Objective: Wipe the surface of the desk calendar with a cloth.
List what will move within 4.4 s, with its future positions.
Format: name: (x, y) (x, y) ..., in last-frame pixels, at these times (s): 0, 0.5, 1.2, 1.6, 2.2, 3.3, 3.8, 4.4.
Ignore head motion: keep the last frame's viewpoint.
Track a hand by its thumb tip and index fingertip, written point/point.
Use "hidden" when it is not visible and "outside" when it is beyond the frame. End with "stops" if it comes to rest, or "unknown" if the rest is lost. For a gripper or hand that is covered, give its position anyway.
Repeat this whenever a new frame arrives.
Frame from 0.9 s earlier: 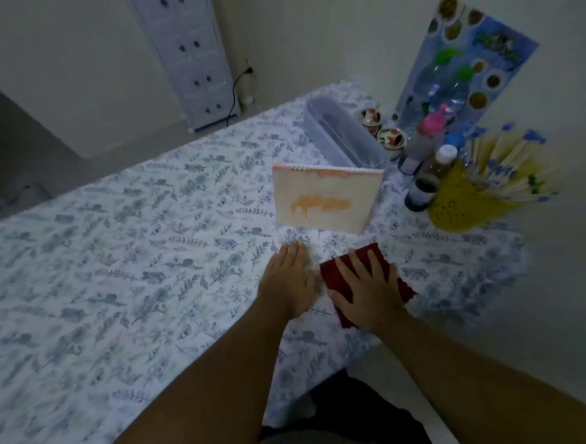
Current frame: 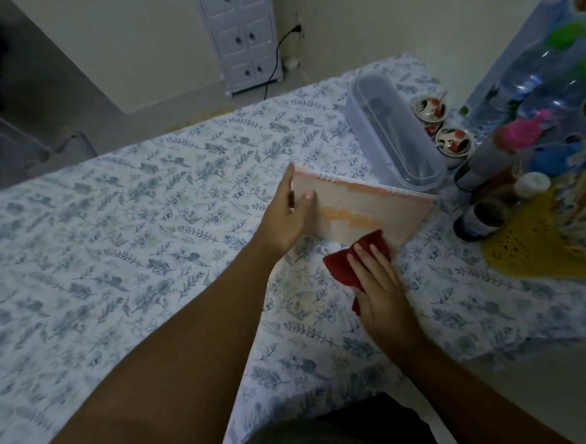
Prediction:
cream and orange desk calendar: (357, 209) (254, 268) (235, 286) stops
dark red cloth: (360, 265) (284, 258) (257, 274) (243, 276) (234, 307) (225, 292) (233, 290) (237, 257)
left hand: (307, 191)/(301, 175) (203, 248)/(212, 263) (190, 288)/(179, 262) (189, 287)/(178, 262) (187, 287)/(179, 263) stops
right hand: (355, 278)/(353, 251) (281, 268)/(282, 241) (238, 277)/(246, 246) (226, 286)/(231, 255) (213, 311)/(219, 277) (201, 302)/(217, 266) (208, 293)/(224, 259) (213, 266)/(231, 234)

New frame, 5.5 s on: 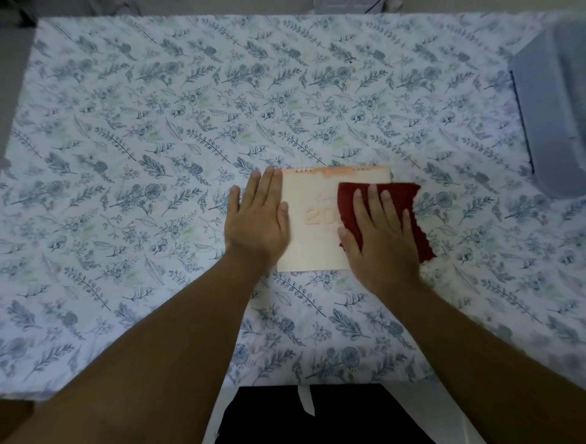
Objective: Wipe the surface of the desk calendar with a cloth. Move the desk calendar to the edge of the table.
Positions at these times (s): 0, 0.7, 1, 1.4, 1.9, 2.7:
cream and orange desk calendar: (335, 219) (335, 219) (335, 219) (338, 218) (336, 220) (311, 15)
dark red cloth: (383, 222) (518, 308) (522, 301) (522, 301) (522, 301) hidden
left hand: (281, 202)/(272, 170) (438, 291)/(430, 246) (442, 294)/(435, 249) (339, 241)/(316, 211) (284, 203)/(281, 206) outside
right hand: (343, 230)/(363, 193) (469, 304)/(492, 273) (459, 307)/(487, 271) (401, 248)/(416, 217) (388, 197)/(389, 198) outside

